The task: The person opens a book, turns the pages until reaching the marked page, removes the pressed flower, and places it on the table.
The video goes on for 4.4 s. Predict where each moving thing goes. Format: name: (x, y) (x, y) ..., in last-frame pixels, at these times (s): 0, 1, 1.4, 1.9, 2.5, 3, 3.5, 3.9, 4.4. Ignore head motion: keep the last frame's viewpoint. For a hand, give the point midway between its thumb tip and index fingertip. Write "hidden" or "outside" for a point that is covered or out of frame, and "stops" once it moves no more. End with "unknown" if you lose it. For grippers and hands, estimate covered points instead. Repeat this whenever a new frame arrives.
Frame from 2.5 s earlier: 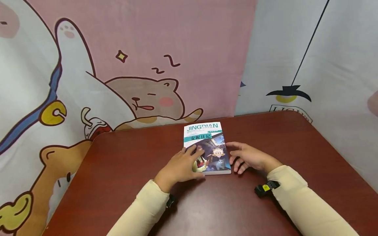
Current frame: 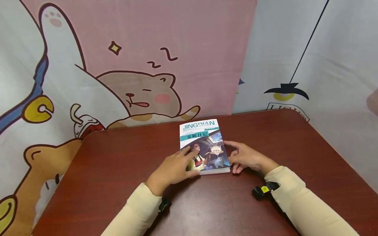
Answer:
left hand: (204, 161) (203, 161) (204, 163) (206, 162) (206, 159) (203, 153) (201, 148) (195, 146) (185, 144)

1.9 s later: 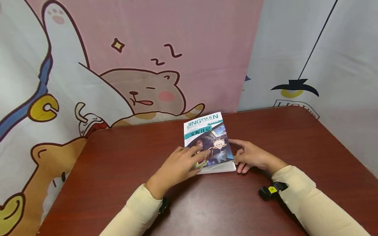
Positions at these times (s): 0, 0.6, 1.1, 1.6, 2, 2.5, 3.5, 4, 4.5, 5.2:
paperback book with illustrated teal and white cover: (208, 142) (207, 142) (206, 142) (205, 142) (205, 143) (206, 144) (201, 143) (196, 143) (192, 145) (192, 145)
left hand: (211, 162) (211, 158) (208, 153) (206, 147) (200, 145) (190, 143) (179, 145) (177, 150) (174, 156) (176, 159)

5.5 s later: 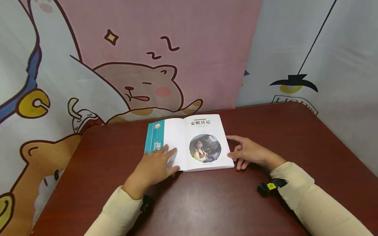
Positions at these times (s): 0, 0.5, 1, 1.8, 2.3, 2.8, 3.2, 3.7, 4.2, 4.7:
left hand: (180, 159) (188, 162) (205, 160) stops

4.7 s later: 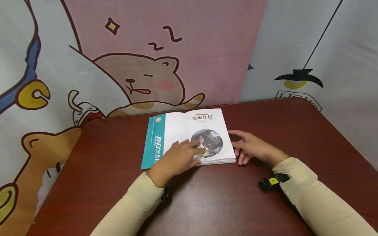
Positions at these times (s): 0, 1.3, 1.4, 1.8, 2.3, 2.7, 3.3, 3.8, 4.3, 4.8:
left hand: (208, 157) (210, 151) (211, 149) (214, 142) (211, 138) (207, 136) (197, 128) (191, 136) (191, 138) (193, 139)

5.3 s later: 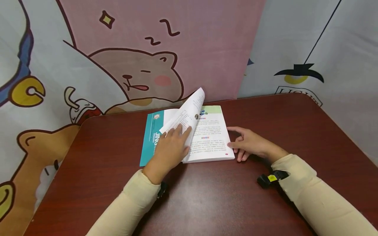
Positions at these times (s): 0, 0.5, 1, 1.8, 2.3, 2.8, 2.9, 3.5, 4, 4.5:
left hand: (194, 138) (193, 139) (190, 144) (202, 150) (206, 151) unknown

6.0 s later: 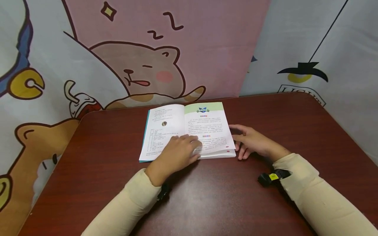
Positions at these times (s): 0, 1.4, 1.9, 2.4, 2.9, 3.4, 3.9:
left hand: (204, 150) (206, 132) (205, 131) (202, 137) (202, 140) (199, 138) (198, 138)

